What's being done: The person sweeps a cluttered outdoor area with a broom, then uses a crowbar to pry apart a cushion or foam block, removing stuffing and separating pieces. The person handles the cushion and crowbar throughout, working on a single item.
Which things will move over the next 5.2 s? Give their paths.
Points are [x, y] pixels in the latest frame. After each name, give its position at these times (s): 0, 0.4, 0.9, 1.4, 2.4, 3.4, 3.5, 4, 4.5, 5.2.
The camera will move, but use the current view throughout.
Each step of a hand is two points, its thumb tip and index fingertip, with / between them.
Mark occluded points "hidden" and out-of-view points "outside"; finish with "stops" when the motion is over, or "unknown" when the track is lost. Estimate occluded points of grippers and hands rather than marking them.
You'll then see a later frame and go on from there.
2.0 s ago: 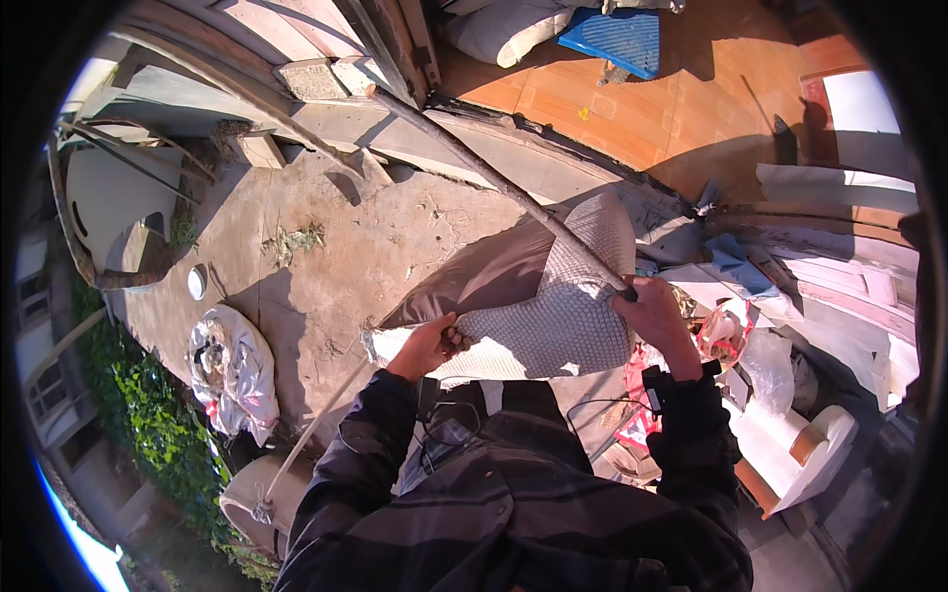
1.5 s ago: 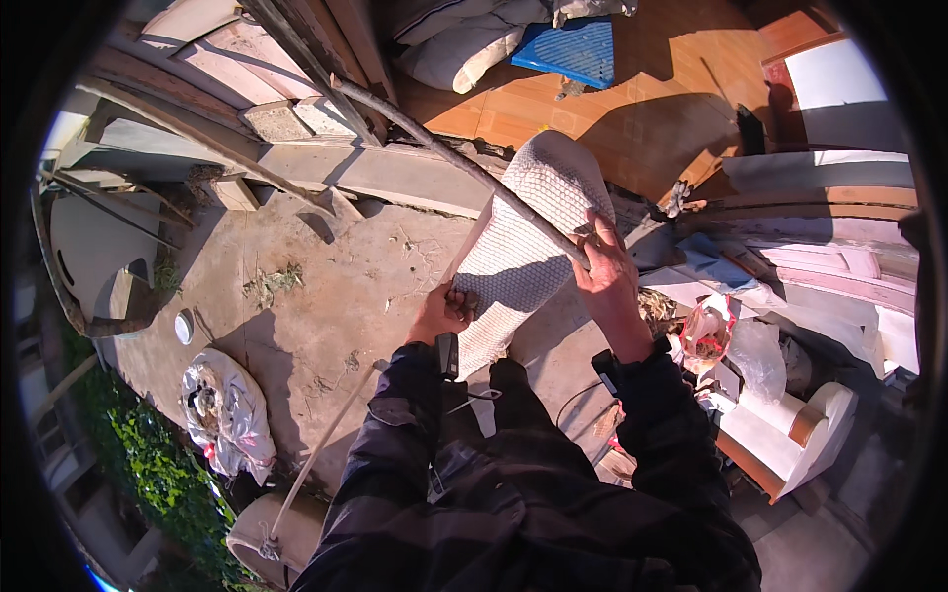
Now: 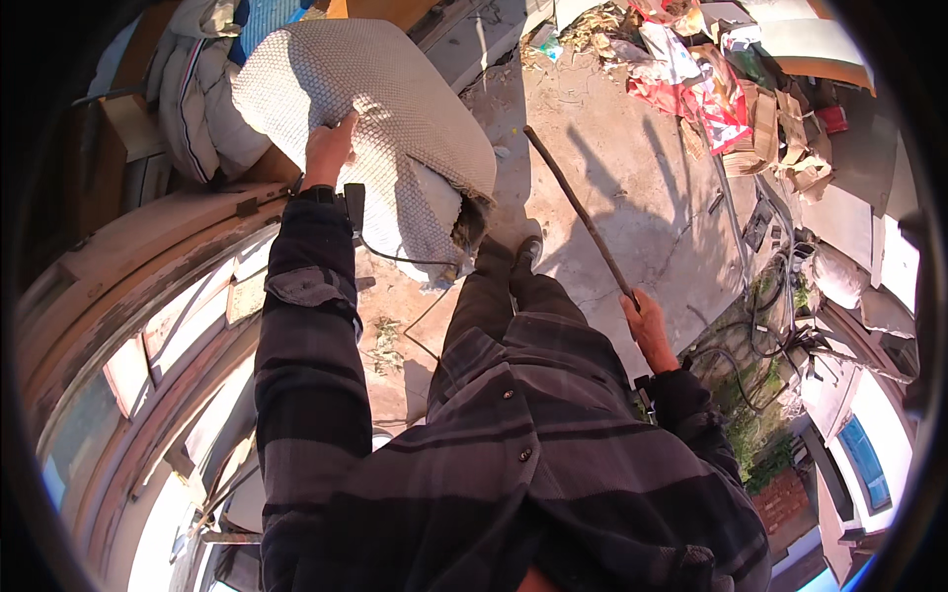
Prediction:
grey textured cushion: [376, 136] [402, 131] [440, 160] [425, 161] [456, 160] [454, 167] [454, 169] [456, 164] [464, 164] [471, 164]
long dark stick (crowbar): [584, 216] [566, 318] [540, 289] [583, 323] [546, 280] [517, 250] [513, 256] [546, 293] [528, 251] [529, 232]
left hand: [355, 115]/[345, 145] [385, 90]/[373, 104] [436, 162]/[425, 183] [399, 157]/[388, 189] [446, 161]/[430, 190] [437, 185]/[424, 215] [437, 186]/[424, 217] [442, 169]/[423, 198] [453, 177]/[440, 208] [458, 177]/[445, 207]
right hand: [621, 296]/[627, 291] [602, 391]/[604, 383] [557, 322]/[555, 317] [574, 373]/[569, 372] [555, 314]/[549, 316] [523, 266]/[520, 270] [517, 272]/[514, 278] [555, 336]/[547, 337] [527, 281]/[525, 287] [523, 250]/[522, 254]

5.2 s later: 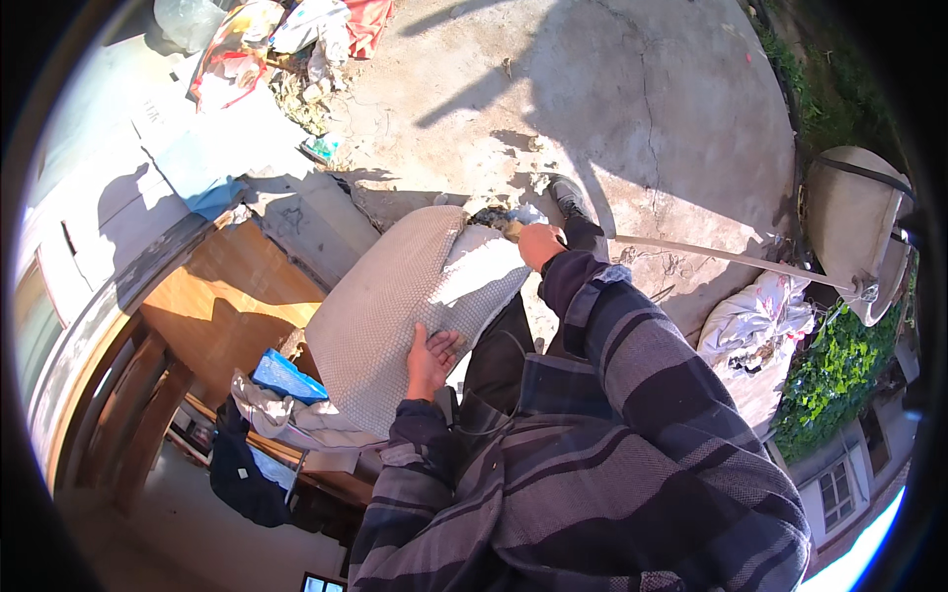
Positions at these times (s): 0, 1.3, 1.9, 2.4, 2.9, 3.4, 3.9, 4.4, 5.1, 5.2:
long dark stick (crowbar): [512, 229] [570, 243] [534, 234] [604, 246] [603, 269] [493, 220] [553, 251] [524, 227] [529, 223] [535, 212]
left hand: [416, 322]/[444, 335] [416, 319]/[447, 329] [406, 326]/[437, 336] [367, 349]/[395, 359] [332, 366]/[359, 380] [374, 325]/[404, 340] [391, 313]/[425, 327] [411, 314]/[446, 328] [423, 314]/[460, 327] [423, 313]/[459, 326]
right hand: [529, 245]/[535, 244] [630, 275]/[636, 279] [557, 245]/[563, 251] [662, 299]/[662, 293] [686, 309]/[675, 290] [509, 257]/[513, 256] [615, 298]/[613, 295] [558, 240]/[563, 242] [561, 232]/[565, 232] [583, 219]/[587, 219]

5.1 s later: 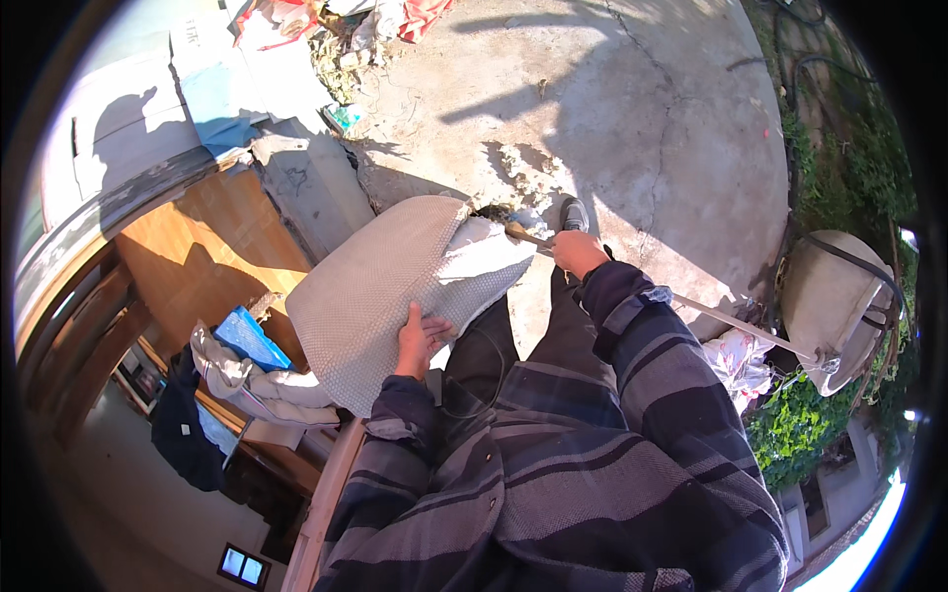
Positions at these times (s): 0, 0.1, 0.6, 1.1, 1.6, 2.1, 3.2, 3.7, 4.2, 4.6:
grey textured cushion: [400, 289] [401, 291] [396, 283] [400, 273] [400, 270] [392, 256] [388, 232] [337, 243] [345, 266] [373, 297]
long dark stick (crowbar): [530, 238] [538, 229] [580, 159] [623, 143] [570, 179] [685, 180] [711, 153] [527, 228] [581, 135] [577, 160]
left hand: [412, 302]/[444, 322] [412, 301]/[443, 321] [422, 274]/[454, 293] [417, 256]/[451, 272] [434, 254]/[440, 257] [376, 259]/[352, 233] [378, 191]/[374, 184] [341, 190]/[315, 180] [350, 215]/[323, 211] [387, 257]/[354, 255]
right hand: [558, 253]/[561, 254] [582, 246]/[585, 246] [603, 257]/[610, 240] [596, 263]/[596, 261] [580, 264]/[581, 269] [596, 241]/[583, 244] [616, 245]/[601, 246] [548, 262]/[563, 274] [640, 203]/[656, 217] [627, 181]/[645, 183]

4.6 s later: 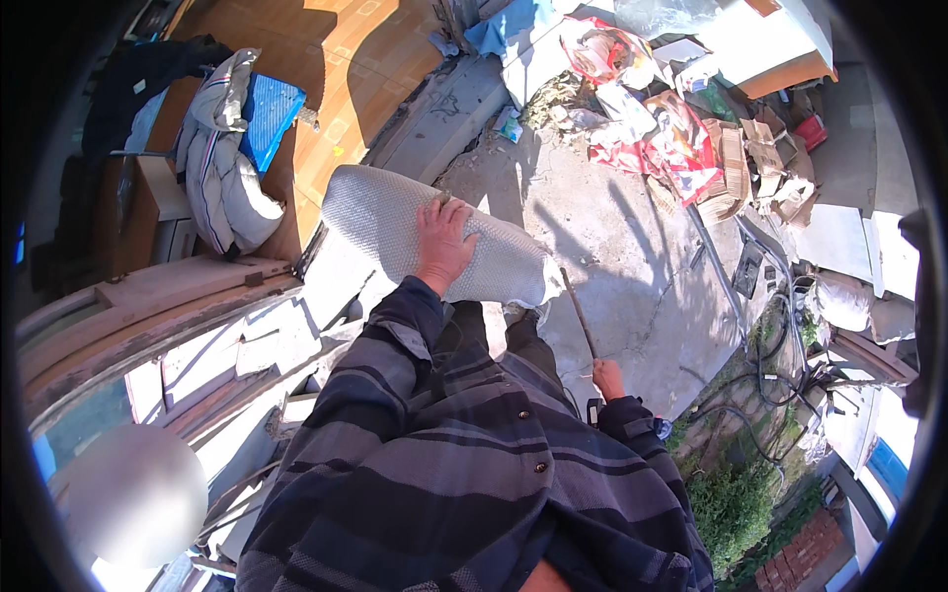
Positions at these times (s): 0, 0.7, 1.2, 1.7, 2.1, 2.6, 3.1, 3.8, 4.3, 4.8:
grey textured cushion: [437, 240] [402, 248] [422, 239] [431, 241] [455, 229] [422, 168] [326, 189] [290, 202] [367, 139] [389, 138]
long dark stick (crowbar): [581, 318] [478, 161] [505, 156] [528, 166] [563, 139] [511, 1] [350, 39] [270, 72] [575, 156] [611, 202]
left hand: [477, 238]/[469, 211] [490, 250]/[471, 219] [359, 217]/[341, 213] [355, 210]/[339, 223] [357, 195]/[358, 206] [303, 166]/[306, 178] [294, 162]/[288, 167] [318, 192]/[273, 178] [277, 149]/[245, 146] [259, 135]/[249, 143]
right hand: [591, 355]/[594, 365] [501, 251]/[512, 263] [509, 247]/[532, 255] [514, 253]/[544, 263] [556, 233]/[569, 238] [545, 132]/[560, 135] [391, 146]/[414, 145] [333, 143]/[348, 151] [610, 227]/[624, 244] [659, 242]/[671, 252]

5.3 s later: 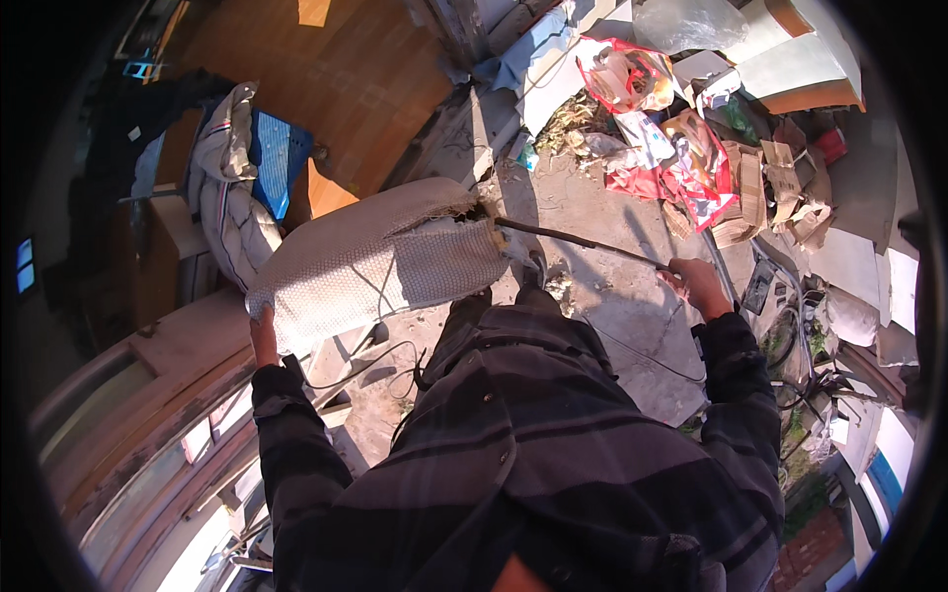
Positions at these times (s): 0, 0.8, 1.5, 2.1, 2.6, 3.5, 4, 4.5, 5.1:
grey textured cushion: [378, 259] [386, 257] [401, 254] [402, 248] [398, 240] [385, 247] [372, 263] [380, 250] [384, 240]
long dark stick (crowbar): [585, 243] [563, 234] [586, 214] [607, 214] [649, 204] [624, 214] [571, 222] [624, 207] [629, 219]
left hand: [265, 304]/[260, 304] [294, 303]/[268, 307] [351, 282]/[312, 291] [337, 261]/[299, 269] [329, 244]/[286, 246] [329, 251]/[295, 258] [365, 260]/[331, 268] [367, 239]/[330, 247] [350, 229]/[315, 237]
right hand: [663, 275]/[676, 275] [606, 252]/[604, 246] [615, 231]/[625, 230] [668, 242]/[670, 240] [717, 250]/[719, 247] [685, 233]/[689, 231] [571, 226]/[583, 227] [655, 216]/[662, 219] [686, 250]/[688, 250]

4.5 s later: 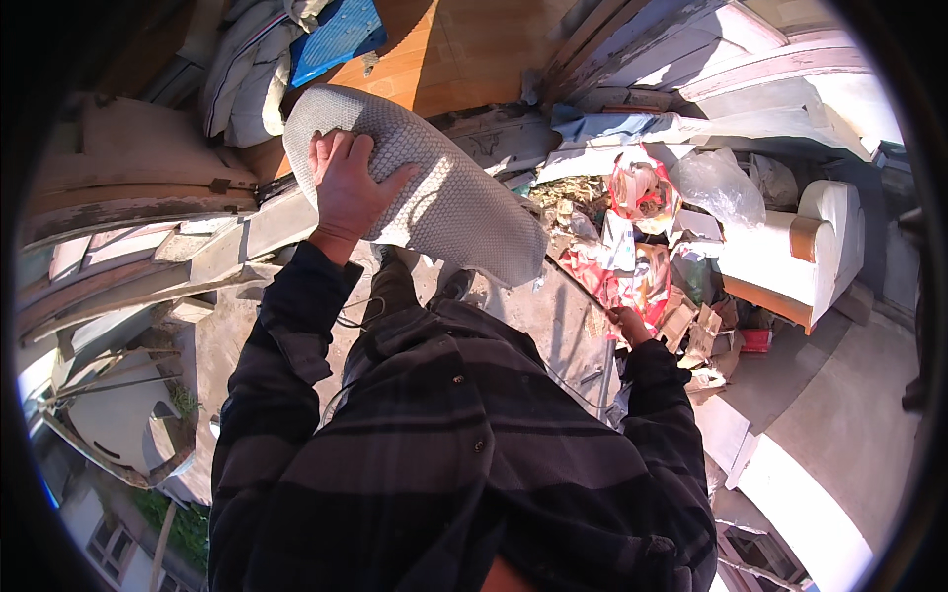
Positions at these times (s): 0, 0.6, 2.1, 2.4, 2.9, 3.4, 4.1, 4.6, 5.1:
grey textured cushion: [415, 185] [419, 178] [388, 201] [398, 198] [426, 203] [403, 195] [372, 188] [361, 188] [360, 194]
long dark stick (crowbar): [581, 286] [580, 298] [528, 269] [551, 272] [628, 319] [556, 279] [562, 278] [567, 283] [573, 268]
left hand: [412, 166]/[372, 145] [400, 145]/[360, 124] [398, 239]/[361, 221] [402, 222]/[365, 206] [385, 197]/[352, 181] [370, 191]/[333, 173] [395, 168]/[356, 147] [392, 174]/[356, 156] [416, 202]/[381, 181]
right hand: [602, 308]/[603, 313] [612, 347]/[610, 348] [522, 265]/[527, 279] [552, 273]/[558, 286] [664, 351]/[668, 356] [576, 302]/[572, 313] [561, 280]/[560, 286] [570, 283]/[572, 290] [561, 261]/[567, 275]

